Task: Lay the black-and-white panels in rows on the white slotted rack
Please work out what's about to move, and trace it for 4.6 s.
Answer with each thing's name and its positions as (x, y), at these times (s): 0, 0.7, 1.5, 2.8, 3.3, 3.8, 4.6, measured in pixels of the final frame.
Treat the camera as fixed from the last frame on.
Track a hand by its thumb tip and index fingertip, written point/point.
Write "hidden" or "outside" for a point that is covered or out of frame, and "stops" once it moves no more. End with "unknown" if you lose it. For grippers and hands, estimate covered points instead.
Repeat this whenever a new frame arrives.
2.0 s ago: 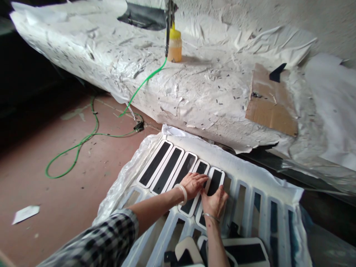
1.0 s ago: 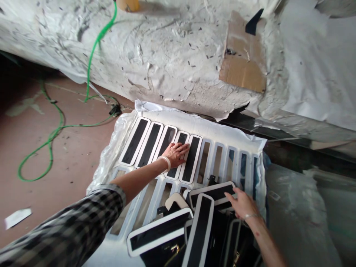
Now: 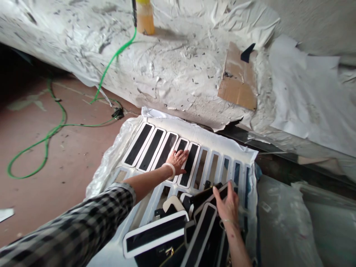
black panel with white rim: (214, 199) (208, 189) (223, 174) (203, 169) stops
black panel with white rim: hidden hidden hidden (220, 206) (232, 194) (221, 189) (231, 179)
left hand: (185, 172)/(189, 155) (188, 174)/(192, 171) (207, 216)/(206, 208) (196, 184)/(203, 172) (198, 184)/(204, 176) (201, 187)/(204, 175) (203, 182)/(205, 168)
right hand: (217, 188)/(227, 184) (222, 192)/(213, 181) (210, 171)/(231, 176) (218, 192)/(219, 187) (250, 178)/(248, 173) (216, 188)/(227, 187) (223, 178)/(240, 176)

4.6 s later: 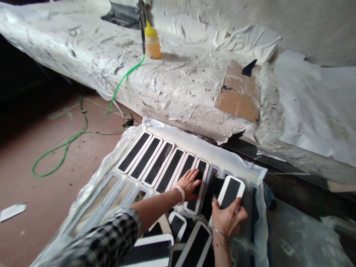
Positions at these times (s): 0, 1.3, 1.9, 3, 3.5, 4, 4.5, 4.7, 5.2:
black panel with white rim: (228, 199) (212, 191) stops
black panel with white rim: outside outside outside (259, 235) (263, 222) (267, 212) (246, 203) (247, 207) (230, 196)
left hand: (196, 199)/(199, 182) (206, 202)/(211, 182) (205, 201)/(211, 186) (241, 232)/(243, 236) (232, 256)/(233, 233) outside/(234, 265) (216, 203)/(221, 191) (219, 203)/(224, 189) (220, 191)/(226, 182)
right hand: (217, 195)/(238, 195) (230, 209)/(232, 207) outside (252, 244)/(278, 229) unknown

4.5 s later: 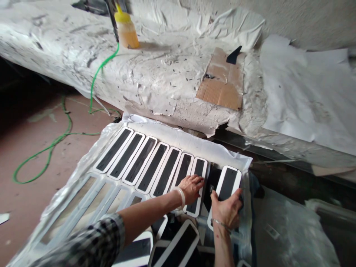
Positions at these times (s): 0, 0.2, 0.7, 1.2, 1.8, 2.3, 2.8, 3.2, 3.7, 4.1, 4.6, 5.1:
black panel with white rim: (225, 194) (227, 198) (212, 188) (211, 187) (211, 191) stops
black panel with white rim: hidden hidden hidden hidden outside outside (297, 258) (249, 207) (229, 197) (226, 196) stops
left hand: (200, 196)/(205, 183) (203, 196)/(208, 182) (204, 184)/(210, 174) (203, 183)/(209, 176) (203, 190)/(209, 177) (204, 191)/(209, 179) (205, 200)/(213, 185) (205, 200)/(212, 185) (210, 196)/(216, 183) (215, 194)/(222, 184) stops
right hand: (216, 189)/(241, 190) (217, 192)/(242, 197) (207, 182)/(223, 181) (211, 186)/(219, 180) unknown

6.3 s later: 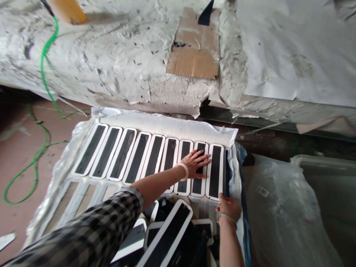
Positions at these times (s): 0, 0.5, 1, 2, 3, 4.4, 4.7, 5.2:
black panel with white rim: (166, 234) (166, 234) (166, 234) (166, 234) (166, 234) (152, 266) outside (278, 190)

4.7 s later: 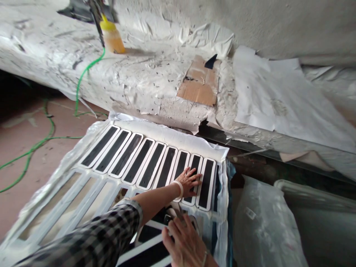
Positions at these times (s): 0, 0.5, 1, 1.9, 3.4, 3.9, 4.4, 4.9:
black panel with white rim: (153, 252) (250, 196) (242, 193) (222, 185) stops
black panel with white rim: (93, 236) (93, 236) (93, 236) (93, 236) (93, 236) (93, 236) (93, 236) (79, 240)
left hand: (197, 195)/(202, 182) (198, 194)/(203, 183) (215, 194)/(219, 181) (215, 182)/(218, 174) (216, 182)/(218, 164) (214, 181)/(213, 166) (125, 187)/(128, 176) (65, 249)/(80, 228)
right hand: (172, 250)/(164, 230) (238, 196)/(258, 205) (234, 194)/(250, 200) (215, 187)/(226, 192) (214, 192)/(222, 182) unknown

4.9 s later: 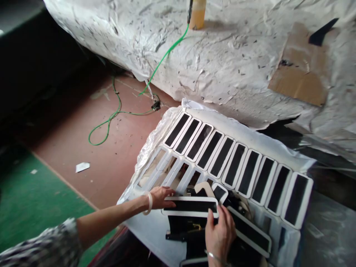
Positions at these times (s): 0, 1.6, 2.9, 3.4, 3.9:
black panel with white rim: (190, 206) hidden (150, 171) (146, 168) (151, 169)
left hand: (173, 205)/(175, 194) (134, 167)/(139, 170) (131, 181)/(137, 182) (145, 168)/(153, 162) (153, 172)/(161, 164)

